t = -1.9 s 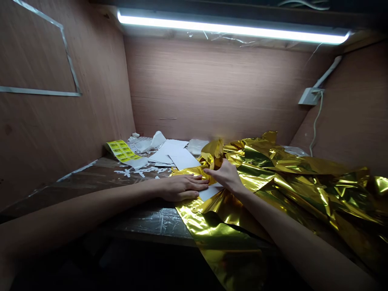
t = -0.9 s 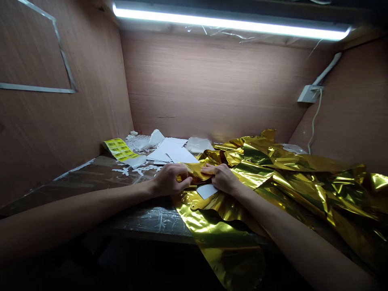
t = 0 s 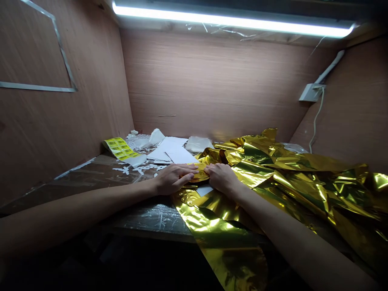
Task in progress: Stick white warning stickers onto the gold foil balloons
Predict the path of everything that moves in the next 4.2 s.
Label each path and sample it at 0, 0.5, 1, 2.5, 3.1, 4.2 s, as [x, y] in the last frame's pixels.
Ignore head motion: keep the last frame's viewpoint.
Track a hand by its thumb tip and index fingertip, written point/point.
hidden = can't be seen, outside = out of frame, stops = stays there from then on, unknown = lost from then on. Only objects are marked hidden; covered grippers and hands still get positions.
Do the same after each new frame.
small gold foil balloon: [199, 173] [200, 176] [192, 175] [201, 172] [199, 173] [200, 176]
left hand: [193, 176]/[201, 174] [191, 183]/[197, 183] [177, 195]/[193, 176] [205, 174]/[198, 174] [201, 177]/[198, 164] [193, 182]/[203, 178]
right hand: [212, 175]/[207, 176] [214, 170]/[202, 169] [202, 185]/[197, 179] [203, 177]/[204, 168] [203, 178]/[204, 169] [204, 169]/[199, 168]

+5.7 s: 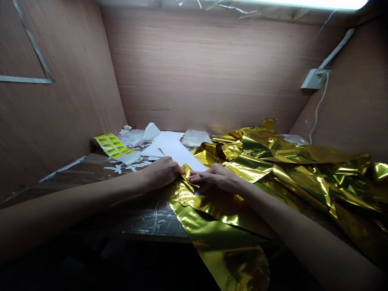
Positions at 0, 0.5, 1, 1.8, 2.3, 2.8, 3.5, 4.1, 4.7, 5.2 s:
white folding card with printed warnings: [188, 159] [188, 159] [188, 159] [183, 155] [183, 157] [182, 156] [181, 159] [182, 157] [180, 160] [180, 161]
left hand: [178, 174]/[184, 179] [182, 189]/[186, 184] [180, 192]/[189, 178] [189, 180]/[188, 168] [189, 182]/[188, 169] [192, 184]/[191, 170] stops
right hand: [195, 181]/[190, 182] [204, 191]/[195, 193] unknown

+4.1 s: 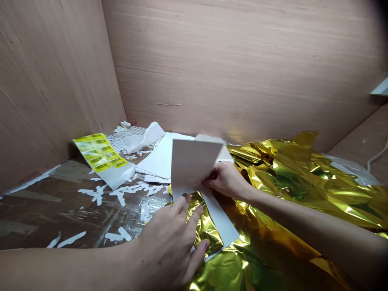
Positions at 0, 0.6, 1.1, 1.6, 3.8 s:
white folding card with printed warnings: [193, 184] [189, 186] [189, 187] [190, 183] [204, 228]
right hand: [205, 183]/[207, 183] [195, 143]/[199, 150] [200, 173]/[200, 162] [202, 184]/[201, 182] [208, 223]/[196, 195]

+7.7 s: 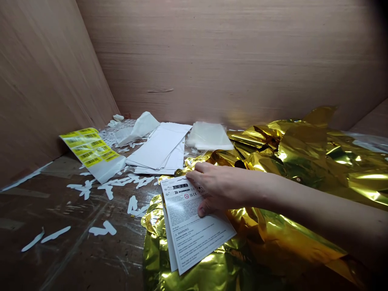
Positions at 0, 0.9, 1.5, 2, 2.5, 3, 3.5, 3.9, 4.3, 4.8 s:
white folding card with printed warnings: [196, 221] [194, 223] [194, 218] [192, 210] [187, 204] [187, 190] [192, 195] [193, 197] [195, 200] [193, 203]
right hand: [200, 218]/[195, 191] [199, 214]/[194, 189] [201, 218]/[188, 187] [200, 224]/[180, 168] [191, 213]/[191, 152] [210, 202]/[207, 187] [218, 206]/[211, 191] [218, 206]/[212, 191] [217, 208]/[212, 193] [215, 210]/[211, 196]

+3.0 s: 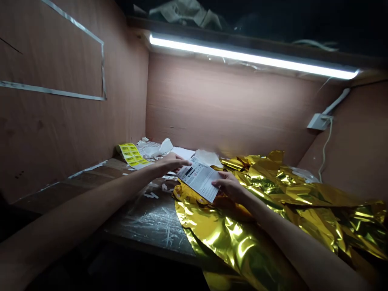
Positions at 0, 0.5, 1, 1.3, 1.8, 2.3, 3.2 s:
left hand: [194, 166]/[189, 169] [181, 153]/[180, 155] [193, 170]/[192, 169] [192, 175]/[193, 173] [190, 177]/[192, 177] [190, 166]/[192, 172] [197, 171]/[197, 170]

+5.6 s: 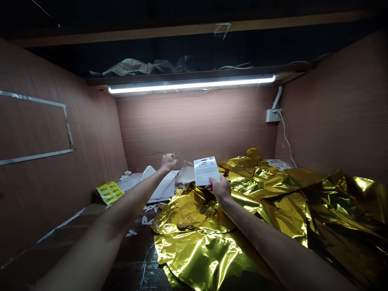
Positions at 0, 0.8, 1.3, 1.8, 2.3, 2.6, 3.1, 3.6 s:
white folding card with printed warnings: [206, 171] [199, 175] [186, 191] [182, 206] [182, 200] [182, 196] [182, 191] [180, 191]
clear plastic sleeve: [181, 162] [170, 168] [153, 167] [157, 181] [157, 182] [159, 181] stops
left hand: [181, 157]/[179, 155] [165, 174]/[163, 162] [152, 178]/[150, 177] [156, 179]/[157, 179] [157, 182]/[164, 181] [156, 181]/[163, 180] [165, 199]/[166, 177] [165, 195]/[165, 177]
right hand: [210, 178]/[210, 177] [203, 181]/[204, 179] [200, 191]/[198, 188] [194, 200]/[194, 198] [196, 195]/[195, 194] [195, 194]/[193, 192] stops

